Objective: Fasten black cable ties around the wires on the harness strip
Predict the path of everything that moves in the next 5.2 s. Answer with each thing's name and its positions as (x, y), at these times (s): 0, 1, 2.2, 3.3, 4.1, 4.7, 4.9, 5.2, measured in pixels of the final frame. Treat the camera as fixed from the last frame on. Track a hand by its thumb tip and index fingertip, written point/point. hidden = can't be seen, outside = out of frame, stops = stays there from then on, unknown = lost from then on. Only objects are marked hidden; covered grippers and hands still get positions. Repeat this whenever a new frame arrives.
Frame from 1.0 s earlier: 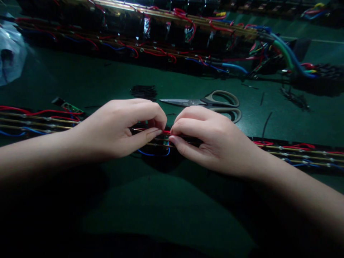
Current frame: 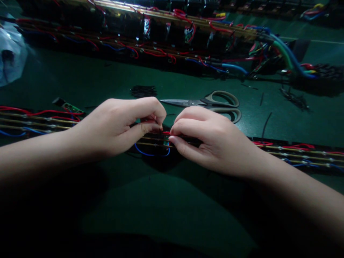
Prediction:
left hand: (153, 119)/(159, 128) (156, 125)/(160, 131) (158, 129)/(160, 135) stops

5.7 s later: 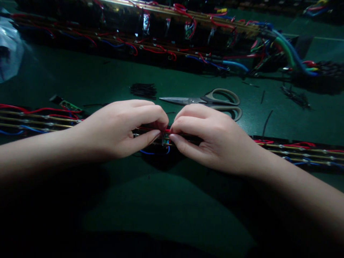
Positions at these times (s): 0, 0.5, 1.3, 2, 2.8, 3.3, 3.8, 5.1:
black cable tie: (162, 138) (162, 138) (163, 137) (163, 137) (164, 138) (164, 140) (165, 146) (165, 135)
left hand: (157, 126)/(162, 132) (157, 125)/(162, 132) (156, 127)/(162, 131) (157, 123)/(159, 129) (162, 127)/(159, 131) (162, 120)/(163, 129) (162, 129)/(159, 132) (158, 127)/(161, 130)

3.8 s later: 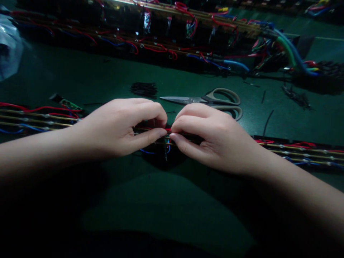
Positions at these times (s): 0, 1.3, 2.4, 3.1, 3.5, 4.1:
black cable tie: (166, 145) (165, 135) (172, 129) (173, 127) (173, 130) (173, 131)
left hand: (163, 128)/(160, 132) (158, 127)/(161, 130) (159, 126)/(160, 132) (164, 126)/(170, 130) (132, 97)/(138, 101) (114, 101)/(109, 107)
right hand: (172, 133)/(175, 140) (174, 131)/(176, 139) (179, 117)/(177, 125) (178, 123)/(174, 125) (182, 126)/(176, 132) (180, 127)/(177, 135)

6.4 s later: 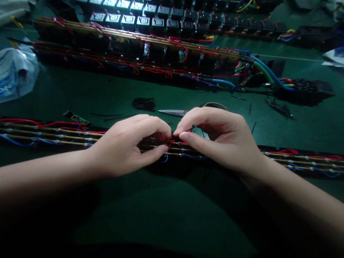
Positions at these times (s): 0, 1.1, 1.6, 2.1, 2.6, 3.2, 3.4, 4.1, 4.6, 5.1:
black cable tie: (175, 137) (185, 131) (184, 127) (182, 129) (181, 131) (181, 131) (180, 132) (171, 132) (172, 127) (171, 130)
left hand: (163, 142)/(166, 141) (166, 146)/(164, 152) (168, 150)/(166, 152) (165, 165)/(166, 144) (159, 152)/(164, 142) (143, 149)/(143, 141) (146, 152)/(145, 141) (153, 148)/(163, 154) (168, 158)/(168, 160) (169, 156)/(167, 157)
right hand: (176, 137)/(179, 137) (180, 125)/(185, 131) (184, 116)/(186, 124) (176, 123)/(183, 127) (175, 126)/(183, 129) (178, 125)/(181, 129) (178, 125)/(181, 129) (172, 135)/(173, 141) (170, 142)/(174, 144) (171, 142)/(173, 144)

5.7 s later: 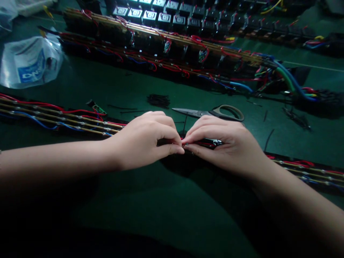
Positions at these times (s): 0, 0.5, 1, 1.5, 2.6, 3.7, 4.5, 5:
left hand: (182, 148)/(177, 149) (182, 149)/(176, 151) (183, 148)/(176, 148) (182, 147)/(176, 146) (177, 143)/(176, 145) (180, 145)/(179, 147) stops
right hand: (184, 145)/(183, 149) (183, 145)/(185, 151) (186, 144)/(183, 148) (187, 142)/(183, 145) (187, 143)/(183, 150) (190, 141)/(185, 147) (179, 147)/(180, 150) (181, 146)/(180, 149)

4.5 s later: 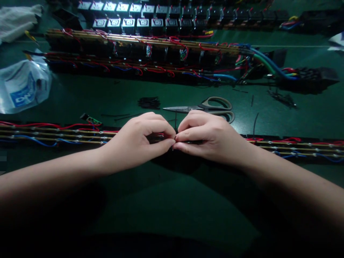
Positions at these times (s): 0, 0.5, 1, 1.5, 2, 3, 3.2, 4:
black cable tie: (176, 129) (176, 129) (176, 131) (177, 140) (176, 148) (173, 153) stops
left hand: (173, 138)/(172, 144) (173, 139)/(172, 144) (174, 144)/(175, 150) (173, 149)/(176, 153) (170, 158)/(180, 162) (165, 179)/(174, 176) (164, 179)/(174, 176) (163, 175)/(171, 178)

